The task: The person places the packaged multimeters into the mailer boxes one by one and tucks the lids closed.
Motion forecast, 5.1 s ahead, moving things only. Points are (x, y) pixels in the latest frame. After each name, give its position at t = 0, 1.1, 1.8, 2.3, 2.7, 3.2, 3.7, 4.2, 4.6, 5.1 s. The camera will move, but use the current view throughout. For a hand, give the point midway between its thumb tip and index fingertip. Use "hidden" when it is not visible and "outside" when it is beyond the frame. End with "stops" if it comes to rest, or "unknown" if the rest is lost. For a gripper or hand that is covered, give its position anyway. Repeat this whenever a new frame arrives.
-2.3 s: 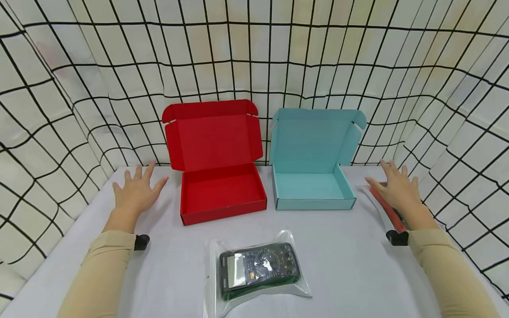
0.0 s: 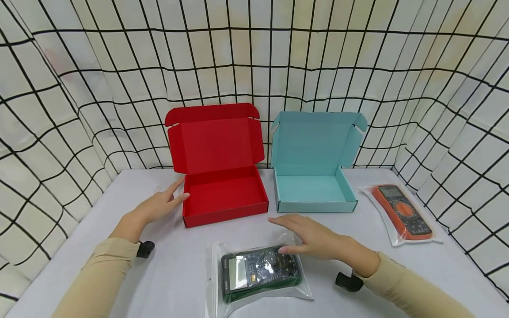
bagged green and black multimeter: (260, 272) (260, 273) (260, 272) (260, 273) (259, 265) (260, 252) (260, 237) (257, 225) (253, 216) (249, 205)
left hand: (178, 187) (179, 194) stops
right hand: (264, 233) (243, 274) (242, 276) (243, 276) (243, 269) (247, 256) (246, 241) (244, 228) (241, 220) (237, 209)

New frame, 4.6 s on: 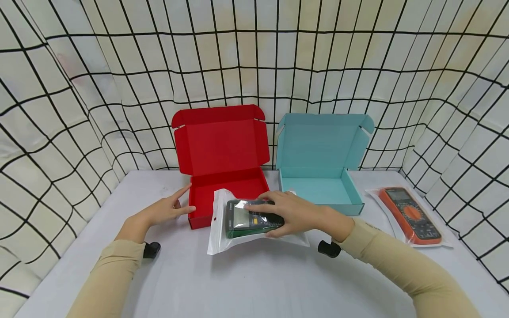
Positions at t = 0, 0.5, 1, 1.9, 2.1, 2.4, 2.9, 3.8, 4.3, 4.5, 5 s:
bagged green and black multimeter: (258, 217) (254, 207) (250, 197) (240, 191) (239, 189) (235, 192) (235, 188) (231, 188) (226, 188) (229, 190) (232, 191)
right hand: (246, 221) (242, 210) (240, 200) (230, 193) (228, 192) (226, 194) (224, 190) (221, 192) (217, 193) (218, 195) (221, 196)

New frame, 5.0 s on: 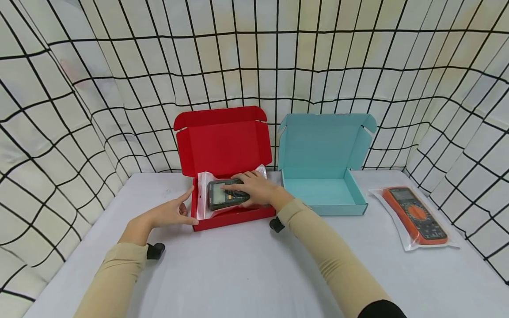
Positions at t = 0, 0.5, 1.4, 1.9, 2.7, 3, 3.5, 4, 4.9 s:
left hand: (188, 203) (188, 203) (187, 202) (186, 202) (184, 201) (183, 202) (184, 195) (177, 183) (170, 157)
right hand: (223, 197) (220, 199) (219, 200) (221, 202) (216, 202) (216, 202) (216, 189) (233, 167) (248, 155)

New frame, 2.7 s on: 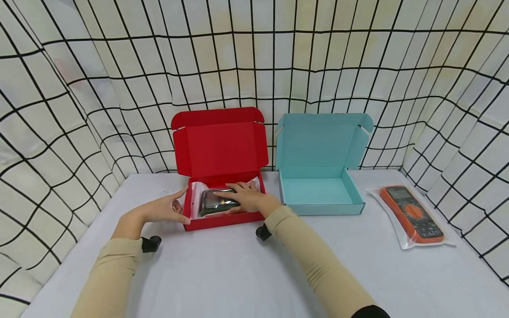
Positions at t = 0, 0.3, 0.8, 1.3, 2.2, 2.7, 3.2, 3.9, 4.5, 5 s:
left hand: (181, 202) (180, 202) (181, 196) (174, 183) (167, 157) (172, 157) (173, 158) (174, 163) (173, 167) (176, 167)
right hand: (214, 203) (213, 203) (213, 189) (230, 168) (245, 155) (247, 154) (246, 159) (246, 168) (246, 170) (247, 172)

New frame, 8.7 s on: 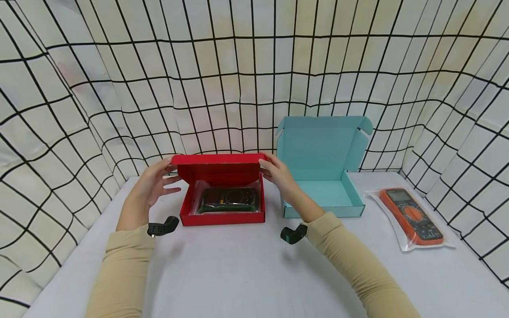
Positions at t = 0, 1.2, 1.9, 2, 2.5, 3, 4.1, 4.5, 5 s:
red mailer box: (220, 185) (222, 191) (221, 196) (221, 196) (221, 197) stops
left hand: (168, 158) (171, 171) (176, 178) (176, 178) (176, 183) (178, 189) (184, 194) (186, 199) (192, 194)
right hand: (251, 156) (252, 175) (249, 184) (249, 184) (248, 191) (249, 193) (249, 202) (249, 207) (245, 208)

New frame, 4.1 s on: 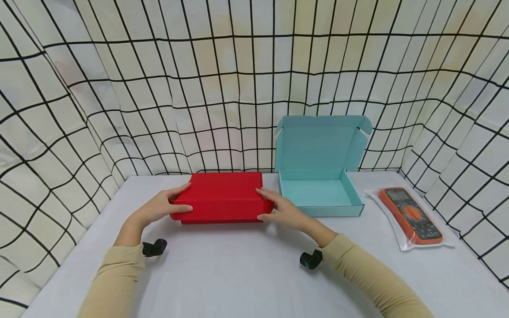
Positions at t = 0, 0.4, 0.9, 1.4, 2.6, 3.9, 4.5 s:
left hand: (183, 193) (185, 198) (191, 193) (193, 196) (199, 197) unknown
right hand: (248, 202) (248, 207) (244, 207) (243, 210) (250, 215) (255, 222) (254, 224)

